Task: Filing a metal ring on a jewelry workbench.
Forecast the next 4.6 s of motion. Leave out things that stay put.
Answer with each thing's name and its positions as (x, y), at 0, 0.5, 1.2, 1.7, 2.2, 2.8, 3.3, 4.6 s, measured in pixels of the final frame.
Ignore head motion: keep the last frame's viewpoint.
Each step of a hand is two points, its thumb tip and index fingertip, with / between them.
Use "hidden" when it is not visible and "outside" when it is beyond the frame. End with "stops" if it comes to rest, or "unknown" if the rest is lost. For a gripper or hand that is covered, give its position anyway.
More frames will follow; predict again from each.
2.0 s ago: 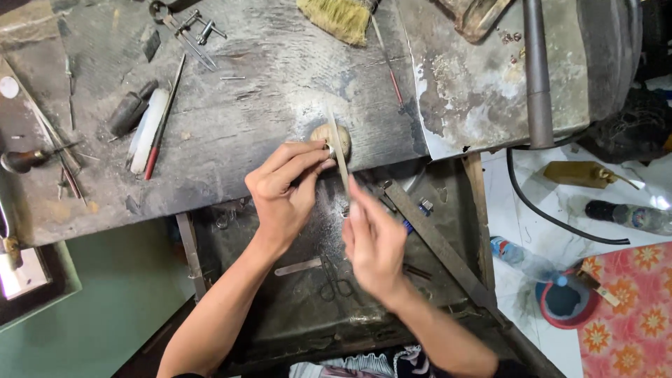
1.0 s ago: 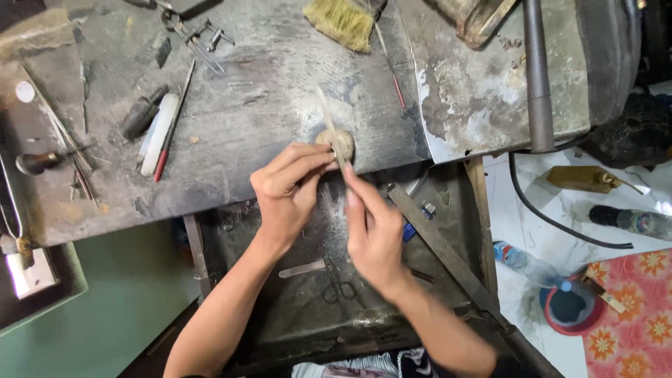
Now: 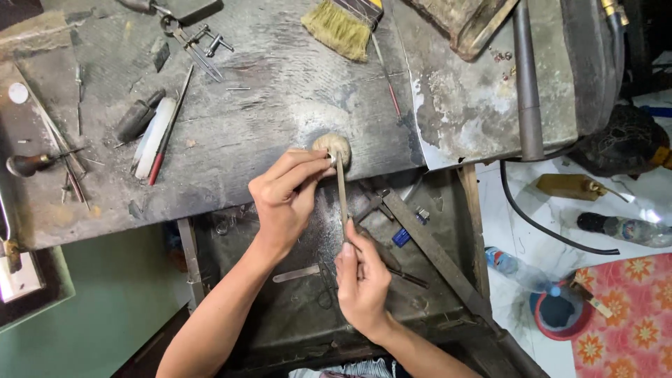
flat metal hand file: (342, 197) (343, 186) (344, 179) (345, 193) (341, 170) (343, 174) (344, 190) (344, 188)
right hand: (347, 249)/(342, 225) (342, 239)/(345, 212) (352, 229)/(344, 208) (350, 243)/(343, 220) (350, 222)/(343, 199) (351, 220)/(347, 196) (344, 244)/(346, 221) (339, 243)/(345, 215)

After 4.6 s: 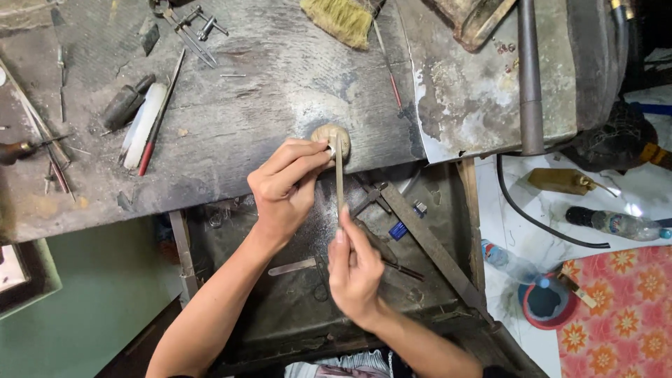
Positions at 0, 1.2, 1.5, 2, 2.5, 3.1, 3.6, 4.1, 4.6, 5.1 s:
flat metal hand file: (339, 181) (339, 187) (337, 149) (330, 133) (338, 164) (340, 170) (326, 144) (329, 131) (342, 162) (344, 175)
left hand: (323, 165)/(329, 154) (321, 165)/(327, 154) (323, 152)/(330, 162) (324, 151)/(331, 161) (322, 154)/(330, 164) (317, 170)/(326, 159) (320, 153)/(330, 165) stops
right hand: (333, 237)/(340, 209) (340, 241)/(344, 216) (343, 207)/(342, 178) (341, 197)/(337, 170) (349, 212)/(343, 186) (342, 228)/(346, 201) (348, 199)/(334, 176) (351, 187)/(339, 166) (351, 215)/(346, 191) (350, 229)/(347, 206)

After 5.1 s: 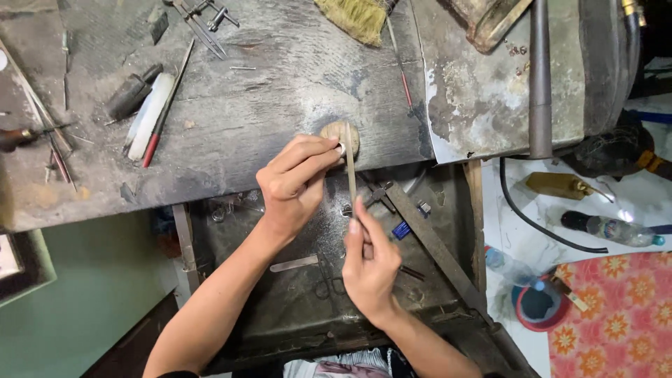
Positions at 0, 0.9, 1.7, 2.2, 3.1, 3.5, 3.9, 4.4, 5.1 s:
flat metal hand file: (351, 170) (355, 169) (348, 187) (348, 158) (347, 167) (347, 163) (343, 123) (348, 161) (331, 122)
left hand: (334, 146)/(343, 156) (330, 158)/(338, 150) (334, 156)/(336, 145) (336, 149)/(339, 152) (330, 157)/(337, 147) (326, 158)/(336, 149) (326, 158)/(337, 150) (329, 143)/(339, 154) (328, 142)/(339, 155)
right hand: (355, 225)/(353, 201) (348, 224)/(356, 199) (341, 240)/(345, 216) (349, 218)/(349, 190) (338, 221)/(344, 194) (340, 218)/(345, 189) (346, 191)/(350, 159) (347, 217)/(342, 195) (345, 184)/(339, 157)

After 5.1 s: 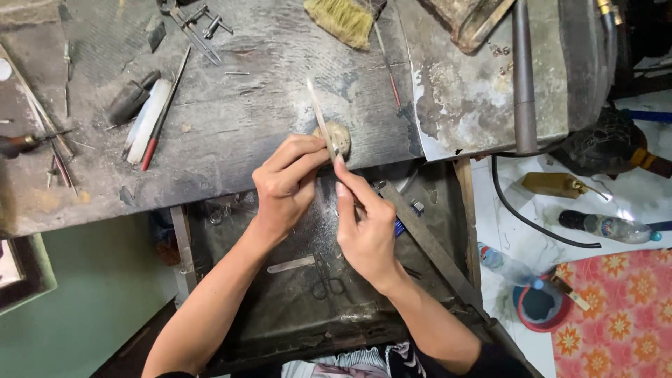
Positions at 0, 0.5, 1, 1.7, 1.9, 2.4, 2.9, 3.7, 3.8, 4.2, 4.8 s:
flat metal hand file: (324, 128) (343, 137) (339, 154) (337, 173) (325, 122) (337, 152) (335, 180) (337, 166) (332, 184) (334, 182) (335, 133)
left hand: (322, 147)/(332, 159) (332, 150)/(335, 151) (328, 159)/(319, 135) (328, 154)/(322, 140) (331, 153)/(322, 139) (331, 151)/(322, 135) (327, 149)/(322, 135) (333, 151)/(322, 132) (332, 151)/(321, 134) (328, 148)/(321, 132) (334, 155)/(322, 135)
right hand: (340, 187)/(333, 161) (353, 195)/(347, 168) (344, 212)/(339, 185) (333, 226)/(335, 201) (340, 183)/(331, 159) (338, 206)/(332, 184) (329, 232)/(334, 209) (332, 218)/(326, 203) (324, 233)/(323, 217) (324, 236)/(329, 214) (339, 192)/(337, 167)

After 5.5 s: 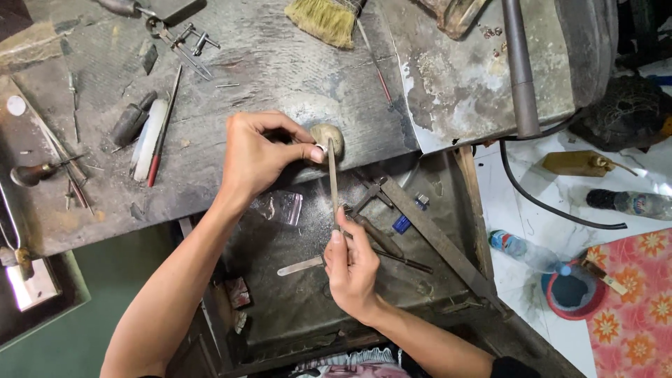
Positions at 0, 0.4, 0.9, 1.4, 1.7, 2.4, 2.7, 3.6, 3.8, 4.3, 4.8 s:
flat metal hand file: (334, 184) (331, 183) (330, 180) (329, 164) (332, 182) (324, 137) (324, 153) (325, 151) (330, 170) (327, 179) (328, 173)
left hand: (320, 155)/(311, 140) (323, 157)/(308, 139) (324, 157)/(309, 138) (326, 158)/(311, 139) (324, 155)/(309, 136) (326, 155)/(310, 138) (324, 154)/(309, 137) (323, 156)/(308, 130) (322, 151)/(304, 125) stops
right hand: (331, 240)/(331, 217) (331, 230)/(324, 216) (328, 228)/(318, 221) (328, 212)/(322, 198) (331, 231)/(326, 216) (336, 194)/(326, 178) (333, 201)/(324, 186) (331, 195)/(322, 181) (333, 219)/(326, 206) (326, 230)/(318, 219) (328, 222)/(320, 210)

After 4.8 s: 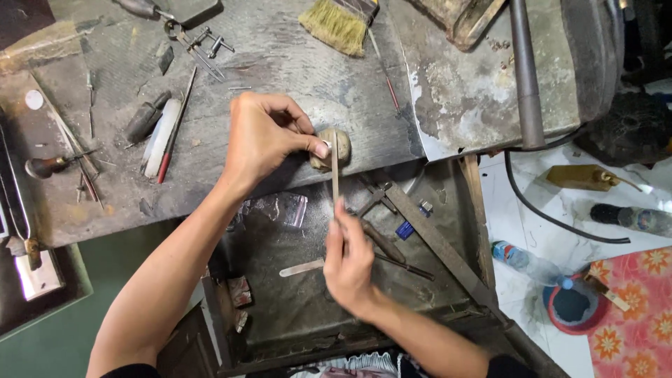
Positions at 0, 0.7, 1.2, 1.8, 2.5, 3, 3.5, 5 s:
flat metal hand file: (335, 175) (332, 146) (334, 182) (332, 139) (334, 182) (336, 172) (332, 136) (336, 177)
right hand: (334, 223)/(326, 210) (339, 204)/(329, 192) (327, 230)/(321, 220) (335, 196)/(327, 178) (325, 230)/(323, 214) (327, 220)/(323, 205) (325, 197)/(329, 171) (325, 232)/(328, 214)

